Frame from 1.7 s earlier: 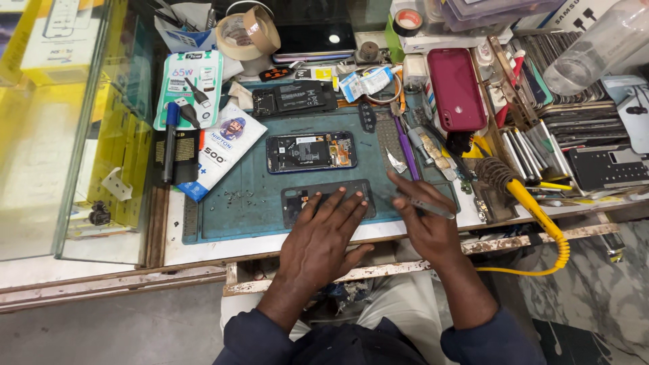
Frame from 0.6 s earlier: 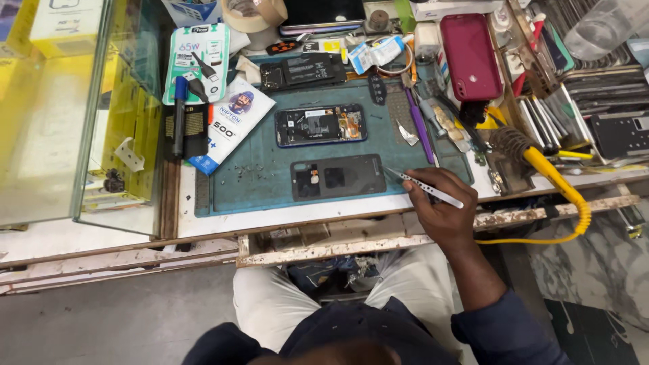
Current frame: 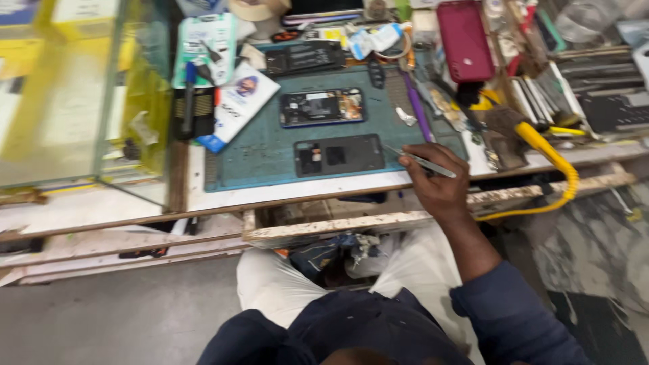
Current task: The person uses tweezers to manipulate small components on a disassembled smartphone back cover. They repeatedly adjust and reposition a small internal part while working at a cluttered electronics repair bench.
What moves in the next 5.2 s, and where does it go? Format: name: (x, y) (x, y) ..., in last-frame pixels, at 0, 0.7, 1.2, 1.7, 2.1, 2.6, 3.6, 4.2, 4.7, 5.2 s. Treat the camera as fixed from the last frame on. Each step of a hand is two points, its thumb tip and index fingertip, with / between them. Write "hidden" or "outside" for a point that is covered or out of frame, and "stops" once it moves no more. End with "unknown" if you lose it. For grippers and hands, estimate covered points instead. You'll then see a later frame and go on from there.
metal tweezers: (422, 162) (414, 167) (424, 167) (414, 175) (412, 175) (412, 176) (435, 187) (426, 174) (424, 174) (420, 155)
left hand: (454, 304)/(469, 258) (363, 210)/(361, 168) (367, 199)/(361, 153) (366, 197)/(364, 160) (366, 196)/(363, 160) (366, 196)/(362, 159) (353, 179)/(361, 174) (248, 153)/(246, 151) (260, 159)/(249, 151) (359, 191)/(347, 154)
right hand: (402, 160)/(407, 150) (398, 164)/(402, 152) (403, 159)/(405, 146) (394, 166)/(398, 155) (392, 167)/(396, 157) (395, 166)/(396, 155) (406, 187)/(410, 180) (403, 169)/(406, 161) (402, 167)/(405, 160) (399, 148)/(401, 135)

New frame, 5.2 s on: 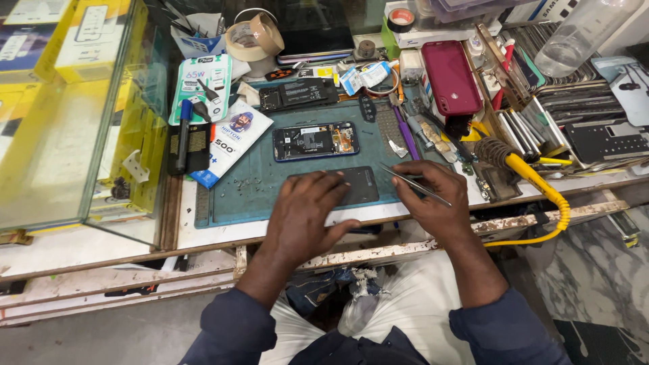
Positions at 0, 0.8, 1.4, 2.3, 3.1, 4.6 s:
metal tweezers: (418, 187) (408, 162) (399, 171) (408, 172) (411, 168) (347, 166)
right hand: (396, 180)/(397, 167) (388, 169)/(387, 163) (382, 176)/(379, 169) (390, 175)/(391, 165) (390, 171)/(391, 159) (353, 169)/(349, 162)

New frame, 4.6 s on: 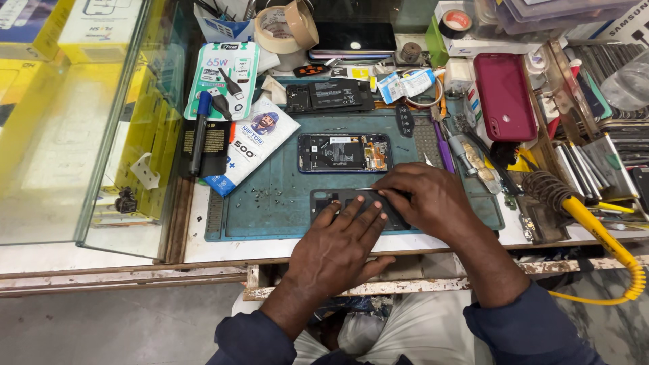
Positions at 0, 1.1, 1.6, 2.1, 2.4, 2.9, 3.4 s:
metal tweezers: (377, 190) (393, 189) (385, 189) (372, 191) (369, 191) (376, 190) (379, 189)

